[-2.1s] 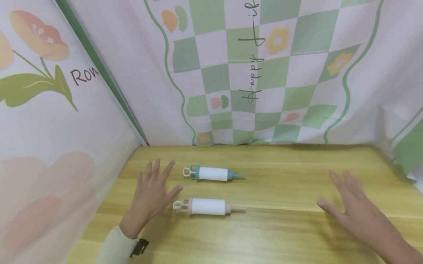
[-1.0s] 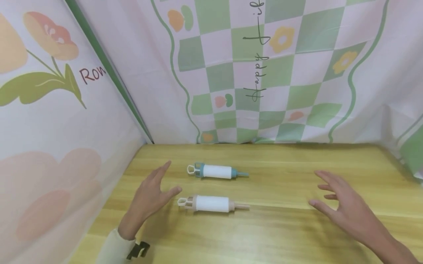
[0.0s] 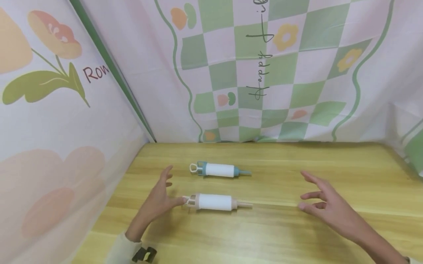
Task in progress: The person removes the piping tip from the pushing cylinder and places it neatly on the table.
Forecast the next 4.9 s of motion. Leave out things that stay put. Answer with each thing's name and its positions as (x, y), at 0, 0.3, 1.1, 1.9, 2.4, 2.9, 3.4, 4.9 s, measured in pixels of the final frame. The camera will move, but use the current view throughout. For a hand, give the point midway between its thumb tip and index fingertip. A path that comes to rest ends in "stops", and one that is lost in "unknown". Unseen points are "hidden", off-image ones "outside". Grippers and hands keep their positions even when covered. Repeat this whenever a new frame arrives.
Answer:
left hand: (188, 183) (190, 186) (196, 192) (199, 196) (201, 197) (202, 197) stops
right hand: (310, 186) (304, 187) (291, 188) (280, 197) (270, 199) (263, 197) (256, 197) (245, 202)

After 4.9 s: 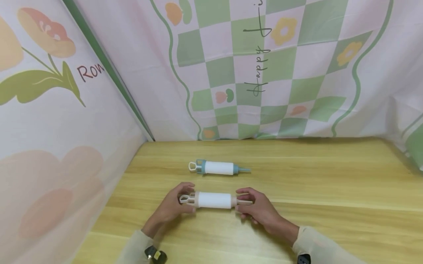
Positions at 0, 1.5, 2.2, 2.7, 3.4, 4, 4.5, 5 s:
white and pink piping cylinder: (211, 200) (213, 200) (221, 199) (228, 198) (236, 197) (239, 196) stops
pink screw collar: (234, 202) (237, 202) (246, 201) (255, 200) (264, 199) (268, 198) stops
long pink piping tip: (245, 202) (247, 203) (258, 202) (268, 200) (277, 200) (282, 199) (283, 198) (286, 197)
left hand: (204, 198) (208, 200) (215, 198) (221, 196) (228, 195) (232, 194) stops
right hand: (245, 200) (246, 201) (255, 200) (263, 197) (272, 196) (277, 196) (279, 191) (279, 190)

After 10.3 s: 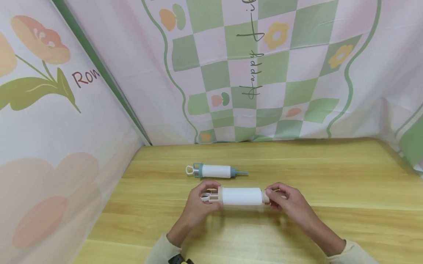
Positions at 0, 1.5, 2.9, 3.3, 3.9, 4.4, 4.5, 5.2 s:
white and pink piping cylinder: (237, 196) (235, 195) (234, 195) (231, 194) (221, 192) (213, 194) (212, 195) (208, 197)
left hand: (230, 195) (228, 195) (226, 195) (225, 194) (215, 192) (208, 194) (207, 194) (202, 195)

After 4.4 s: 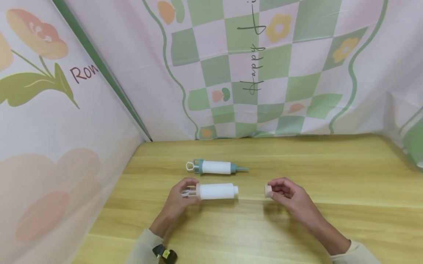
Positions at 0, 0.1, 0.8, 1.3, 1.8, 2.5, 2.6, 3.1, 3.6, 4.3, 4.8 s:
white and pink piping cylinder: (213, 191) (212, 192) (207, 195) (207, 199) (208, 200) (207, 199) (207, 200) (197, 201) stops
left hand: (208, 191) (207, 191) (203, 192) (203, 194) (202, 197) (201, 198) (201, 198) (199, 194) (197, 187) (214, 184) (233, 187)

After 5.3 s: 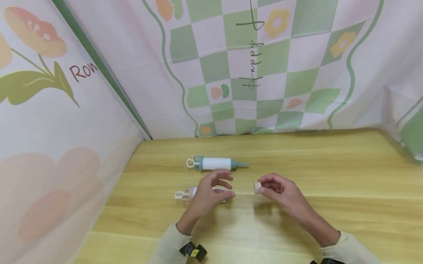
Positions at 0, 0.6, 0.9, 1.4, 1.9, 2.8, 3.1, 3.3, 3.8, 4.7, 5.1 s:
pink screw collar: (257, 188) (256, 188) (255, 188) (255, 189) (255, 188) (250, 184) (249, 183) (249, 184) (249, 185) (251, 186) (252, 187)
left hand: (242, 183) (257, 186) (260, 187) (263, 189) (263, 189) (258, 184) (257, 184) (256, 183) (256, 184) (257, 186) (258, 188)

